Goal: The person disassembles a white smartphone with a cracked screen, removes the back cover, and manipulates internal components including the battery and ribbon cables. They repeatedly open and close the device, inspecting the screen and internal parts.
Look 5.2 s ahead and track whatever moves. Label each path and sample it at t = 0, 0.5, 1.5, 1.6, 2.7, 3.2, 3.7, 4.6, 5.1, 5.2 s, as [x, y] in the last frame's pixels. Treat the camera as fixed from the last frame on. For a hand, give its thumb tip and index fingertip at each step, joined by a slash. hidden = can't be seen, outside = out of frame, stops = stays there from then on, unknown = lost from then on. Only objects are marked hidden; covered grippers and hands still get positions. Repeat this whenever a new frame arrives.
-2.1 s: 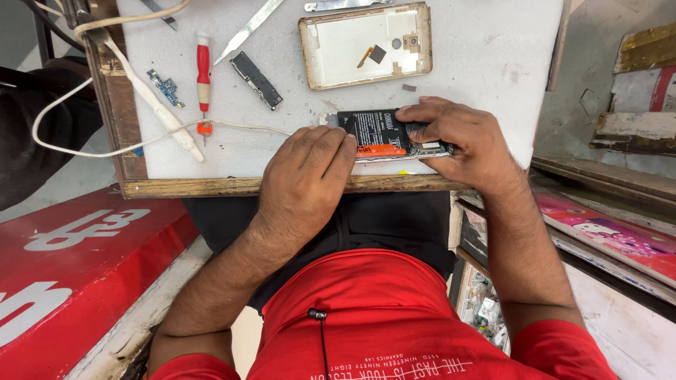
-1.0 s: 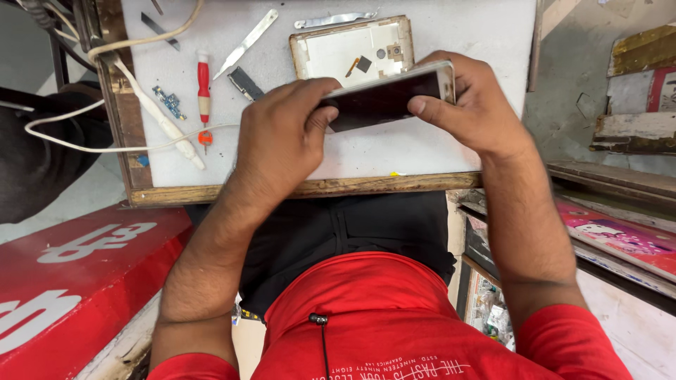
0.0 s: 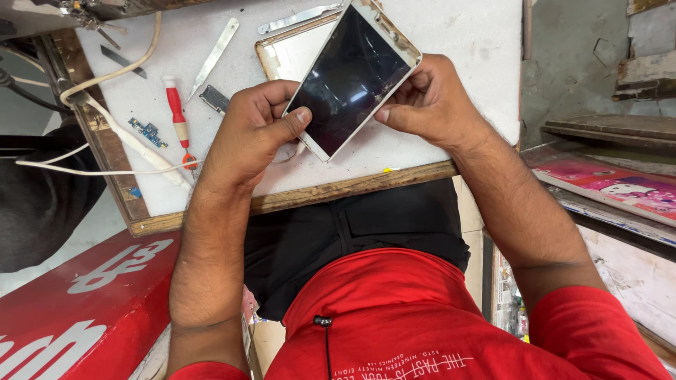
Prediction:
white smartphone with cracked screen: [351, 80] [351, 78] [349, 83] [350, 85] [343, 86] [337, 103] [349, 84] [355, 82] [349, 90] [355, 96]
left hand: [312, 113]/[317, 94] [312, 115]/[319, 94] [310, 119]/[316, 101] [311, 120]/[316, 101] [309, 116]/[315, 96] [310, 124]/[319, 108] [311, 117]/[319, 99] [314, 116]/[321, 96] [306, 121]/[305, 96] [305, 128]/[304, 103]
right hand: [379, 114]/[374, 89] [378, 113]/[370, 85] [378, 120]/[371, 93] [378, 121]/[370, 94] [378, 114]/[370, 83] [371, 122]/[357, 95] [379, 116]/[373, 97] [381, 115]/[374, 87] [417, 128]/[375, 80] [411, 128]/[371, 77]

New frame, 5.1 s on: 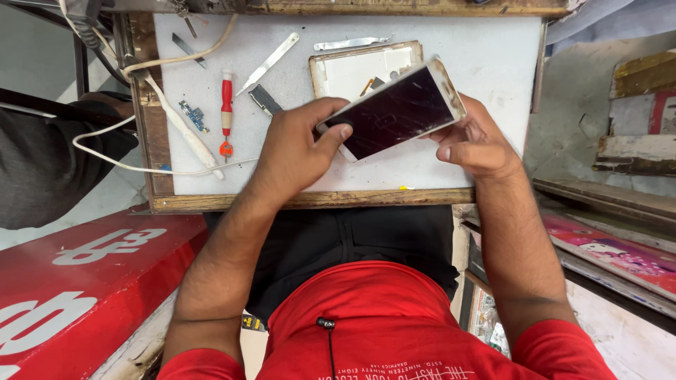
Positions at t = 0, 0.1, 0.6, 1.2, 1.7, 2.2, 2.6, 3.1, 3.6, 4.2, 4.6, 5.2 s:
left hand: [347, 131]/[349, 109] [345, 138]/[348, 115] [354, 134]/[362, 120] stops
right hand: [448, 156]/[418, 106] [444, 155]/[415, 102] [417, 144]/[413, 119] stops

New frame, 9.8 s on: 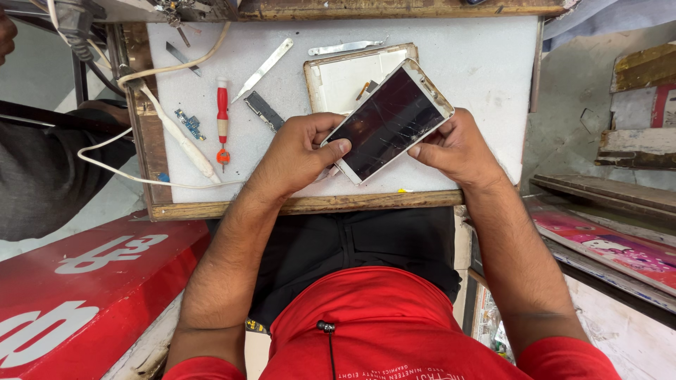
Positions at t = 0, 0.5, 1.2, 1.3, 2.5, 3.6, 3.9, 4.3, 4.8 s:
white smartphone with cracked screen: [388, 121] [388, 122] [388, 122] [389, 122] [387, 123] [385, 134] [386, 138] [385, 157] [384, 156]
left hand: [349, 146]/[355, 127] [349, 146]/[355, 126] [351, 146]/[356, 126] [351, 146]/[356, 126] [351, 147]/[356, 127] [343, 152]/[347, 128] [340, 150]/[353, 132] [343, 174]/[350, 157] [330, 181]/[336, 163]
right hand: [411, 150]/[404, 125] [409, 150]/[404, 126] [410, 150]/[404, 126] [410, 149]/[405, 126] [409, 151]/[403, 127] [413, 141]/[402, 118] [405, 146]/[403, 130] [411, 176]/[412, 161] [413, 174]/[413, 163]

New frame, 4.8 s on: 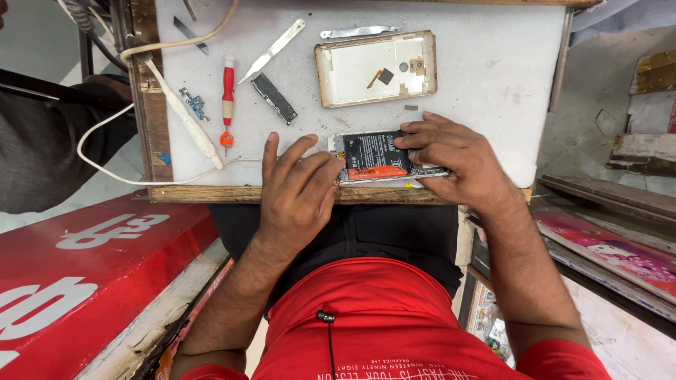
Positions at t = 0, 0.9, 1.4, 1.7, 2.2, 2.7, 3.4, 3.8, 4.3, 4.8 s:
white smartphone with cracked screen: [389, 155] [392, 153] [392, 148] [395, 150] [399, 130] stops
left hand: [333, 177]/[339, 160] [336, 170]/[341, 154] [339, 156]/[342, 150] [344, 161]/[356, 143] [350, 138]/[355, 119] [356, 131]/[357, 111] [357, 136]/[353, 114] stops
right hand: [417, 175]/[419, 163] [414, 171]/[418, 154] [413, 163]/[418, 149] [416, 165]/[422, 148] [415, 141]/[424, 129] [414, 136]/[422, 121] [418, 132]/[417, 113] stops

